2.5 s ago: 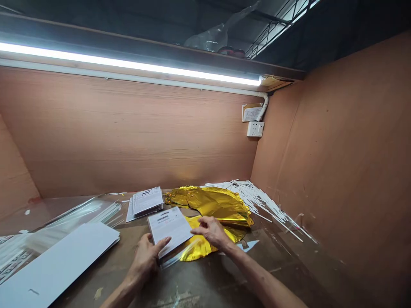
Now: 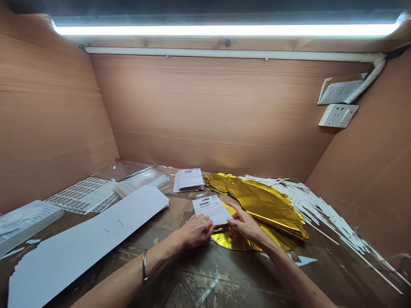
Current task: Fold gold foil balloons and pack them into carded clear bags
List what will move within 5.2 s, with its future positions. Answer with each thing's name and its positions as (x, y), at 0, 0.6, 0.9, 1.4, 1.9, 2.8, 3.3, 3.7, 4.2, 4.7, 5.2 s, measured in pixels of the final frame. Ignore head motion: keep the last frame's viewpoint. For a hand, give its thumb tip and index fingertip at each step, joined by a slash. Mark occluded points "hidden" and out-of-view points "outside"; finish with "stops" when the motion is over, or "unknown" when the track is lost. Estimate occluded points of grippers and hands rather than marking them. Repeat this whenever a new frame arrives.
carded balloon packet in clear bag: (212, 211) (211, 214) (212, 219) (212, 219) (212, 220) (209, 212) (189, 175) (192, 176) (195, 176) stops
left hand: (213, 226)/(209, 231) (223, 215)/(220, 208) (225, 221)/(221, 207) (227, 223)/(221, 209) (214, 257)/(213, 247) (201, 228)/(201, 230) (182, 182)/(183, 179) (200, 178)/(200, 175) (204, 179)/(203, 177) (241, 203)/(241, 199) (256, 225)/(257, 211)
right hand: (228, 220)/(225, 207) (229, 234)/(228, 232) (233, 239)/(231, 243) outside (249, 234)/(235, 227) (224, 227)/(229, 219) (202, 180)/(201, 182) (203, 182)/(203, 185) unknown

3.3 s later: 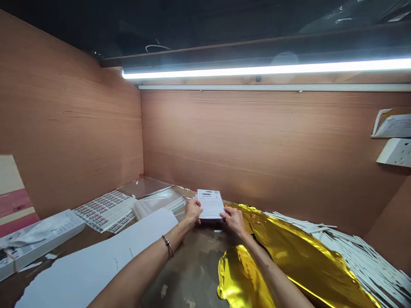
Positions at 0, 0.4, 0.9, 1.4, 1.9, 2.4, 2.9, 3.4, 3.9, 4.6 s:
gold foil balloon: (299, 254) (299, 254) (299, 254) (299, 254) (313, 266) (313, 259) (332, 291) (318, 305) (321, 307) (315, 258)
left hand: (201, 210)/(202, 207) (221, 208)/(220, 204) (225, 210)/(224, 207) (277, 259)/(274, 250) (300, 300)/(299, 274) (289, 276)/(291, 255) (299, 300)/outside (307, 291)/(348, 297) (315, 290)/(322, 298) (289, 231)/(288, 236)

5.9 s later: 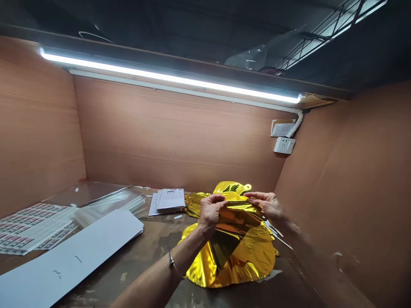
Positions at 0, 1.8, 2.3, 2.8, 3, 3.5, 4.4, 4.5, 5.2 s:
gold foil balloon: (235, 214) hidden (201, 259) (200, 265) (201, 273) (196, 264) (207, 279) (207, 280) (200, 261)

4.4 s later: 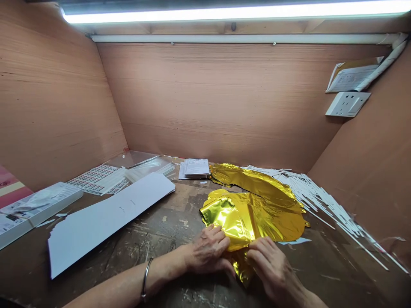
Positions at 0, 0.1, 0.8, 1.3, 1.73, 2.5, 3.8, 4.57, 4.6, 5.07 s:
gold foil balloon: (231, 231) (231, 232) (225, 217) (221, 224) (223, 225) (230, 238) (238, 228) (212, 218) (212, 216) (212, 214)
white folding card with printed side: hidden hidden hidden hidden hidden hidden hidden (112, 214) (112, 214) (116, 207)
left hand: (233, 267)/(225, 250) (232, 272)/(228, 249) (218, 221)/(224, 224) (219, 225)/(216, 223) (223, 227)/(218, 224) (229, 221)/(228, 224) (231, 233)/(235, 229) (200, 199)/(200, 197) (193, 201)/(192, 195) (134, 227)/(132, 203)
right hand: (255, 259)/(248, 261) (257, 248)/(249, 244) (244, 219)/(240, 204) (222, 250)/(217, 222) (225, 253)/(219, 224) (237, 245)/(227, 241) (245, 227)/(245, 222) (215, 211)/(221, 216) (215, 211)/(220, 216) (214, 209)/(213, 212)

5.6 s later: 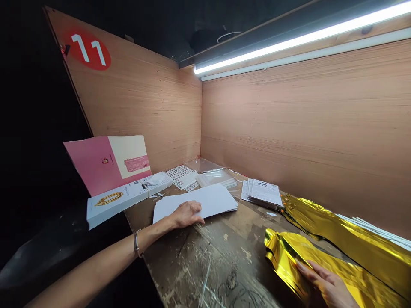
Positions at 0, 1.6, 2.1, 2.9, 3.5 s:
gold foil balloon: (290, 265) (287, 266) (288, 267) (360, 246) (313, 296)
white folding card with printed side: (196, 204) (198, 210) (198, 213) (250, 225) (280, 257)
left hand: (204, 222)/(199, 217) (200, 236)/(202, 204) (201, 237)/(201, 210) (239, 234)/(242, 226) unknown
right hand: (296, 262)/(292, 262) (295, 262)/(289, 262) (294, 263)/(286, 261) (369, 258)/(365, 246) (326, 294)/outside

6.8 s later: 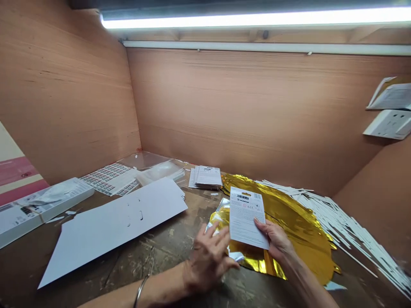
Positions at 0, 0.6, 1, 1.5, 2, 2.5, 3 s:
white folding card with printed side: (248, 218) (254, 205) (257, 205) (242, 301) (236, 269) (233, 251) (228, 253)
clear plastic bag: (225, 227) (217, 241) (212, 235) (211, 215) (203, 212) (212, 202) (224, 210)
left hand: (235, 252)/(229, 229) (226, 225)/(229, 233) (226, 236)/(224, 241) (218, 219)/(215, 226) (211, 214)/(210, 221) (218, 216)/(219, 220) (222, 250)/(231, 237)
right hand: (253, 219)/(252, 217) (262, 207)/(256, 202) (268, 207)/(264, 204) (259, 298)/(252, 294) (248, 255)/(240, 253) (246, 245)/(242, 245) (250, 249)/(244, 240)

